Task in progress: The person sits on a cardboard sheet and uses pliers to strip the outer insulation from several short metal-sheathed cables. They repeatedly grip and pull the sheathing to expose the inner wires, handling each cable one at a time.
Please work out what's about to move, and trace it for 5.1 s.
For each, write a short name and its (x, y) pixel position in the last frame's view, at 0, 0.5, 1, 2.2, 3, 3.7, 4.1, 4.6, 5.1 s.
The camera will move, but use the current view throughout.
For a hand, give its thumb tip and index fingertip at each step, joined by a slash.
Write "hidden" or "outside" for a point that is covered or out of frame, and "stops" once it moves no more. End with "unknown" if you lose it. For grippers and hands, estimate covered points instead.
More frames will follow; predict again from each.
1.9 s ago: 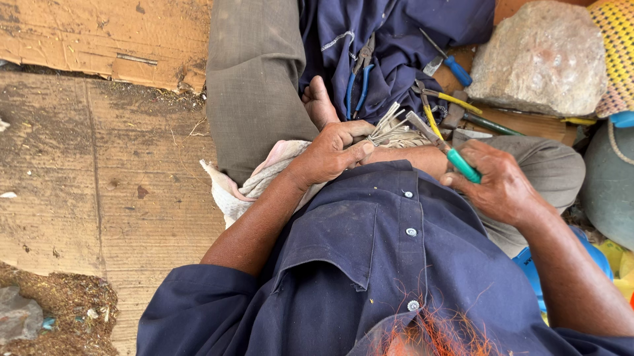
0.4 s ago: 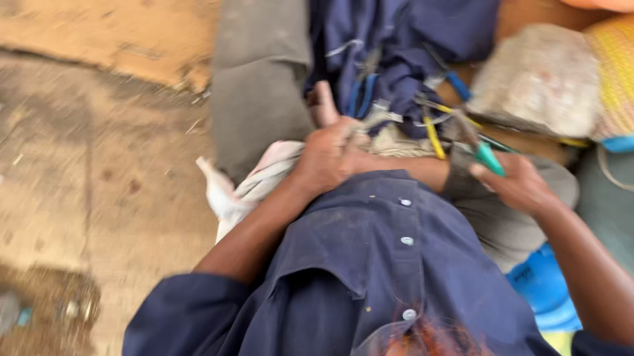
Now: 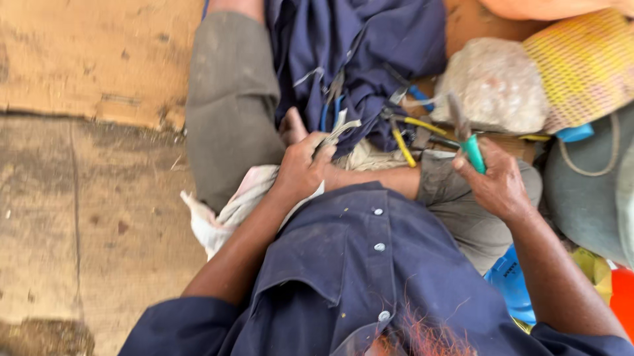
metal-sheathed cable with looped wires: (331, 139) (324, 134) (323, 134) (320, 131) (301, 115) (334, 119) (349, 130) (365, 139) (361, 141)
green-handled pliers: (468, 140) (629, 3) (373, 137) (372, 163) (360, 135) (393, 135) (415, 163) (418, 156) (415, 155)
left hand: (331, 146)/(331, 137) (324, 140)/(335, 136) (329, 140)/(326, 127) (328, 135)/(329, 138) (304, 114)/(308, 114) (334, 123)/(340, 117) (346, 139)/(354, 131) (363, 154)/(366, 150) (362, 154)/(362, 143)
right hand: (455, 158)/(465, 155) (590, 25)/(603, 25) (373, 161)/(379, 149) (342, 137)/(346, 120) (393, 138)/(400, 133) (390, 156)/(389, 151) (419, 193)/(416, 167) (421, 186)/(426, 157) (431, 181)/(434, 163)

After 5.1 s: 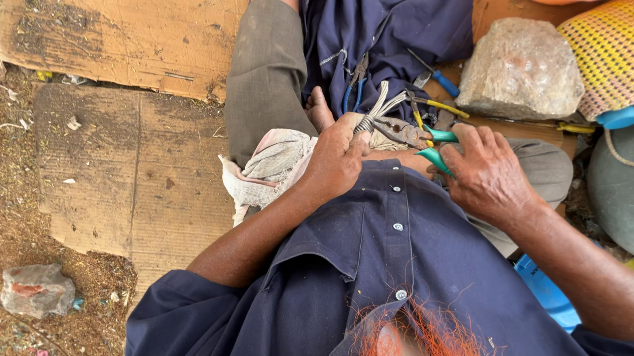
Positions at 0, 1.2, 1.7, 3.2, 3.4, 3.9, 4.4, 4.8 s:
metal-sheathed cable with looped wires: (366, 123) (369, 139) (390, 130) (385, 141) (393, 138) (352, 118) (384, 148) (385, 133)
green-handled pliers: (424, 142) (418, 173) (416, 170) (417, 175) (414, 166) (439, 153) (435, 151) (441, 129)
left hand: (365, 136)/(368, 125) (358, 137)/(378, 150) (373, 158)/(376, 136) (385, 152)/(388, 166) (368, 164)/(376, 146) (347, 132)/(337, 126) (376, 152)/(380, 171) (383, 144)/(379, 141)
right hand: (439, 172)/(445, 152) (423, 207)/(430, 205) (418, 198)/(422, 199) (414, 206)/(421, 204) (413, 193)/(417, 199) (440, 183)/(444, 175) (405, 156)/(399, 138) (396, 151)/(395, 144)

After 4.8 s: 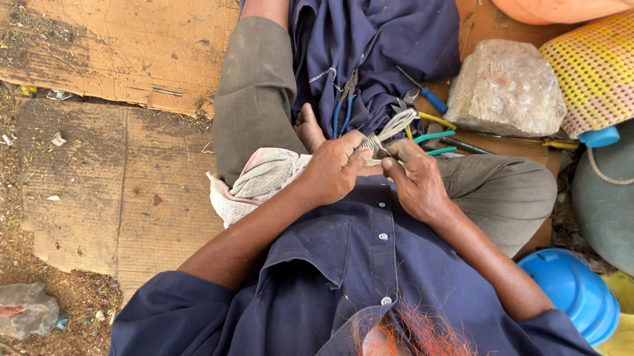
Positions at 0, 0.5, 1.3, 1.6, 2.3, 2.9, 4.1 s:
metal-sheathed cable with looped wires: (373, 143) (395, 167) (389, 160) (389, 174) (386, 171) (384, 155) (388, 153)
left hand: (372, 154)/(368, 151) (371, 182)/(374, 169) (367, 172)/(371, 159) (375, 188)/(374, 172) (383, 177)/(387, 163) (376, 162)/(386, 169) (369, 169)/(371, 156)
right hand: (384, 160)/(383, 154) (414, 139)/(420, 136) (431, 152)/(439, 153) (423, 139)/(426, 140) (402, 183)/(399, 175) (409, 162)/(397, 162) (433, 150)/(429, 145)

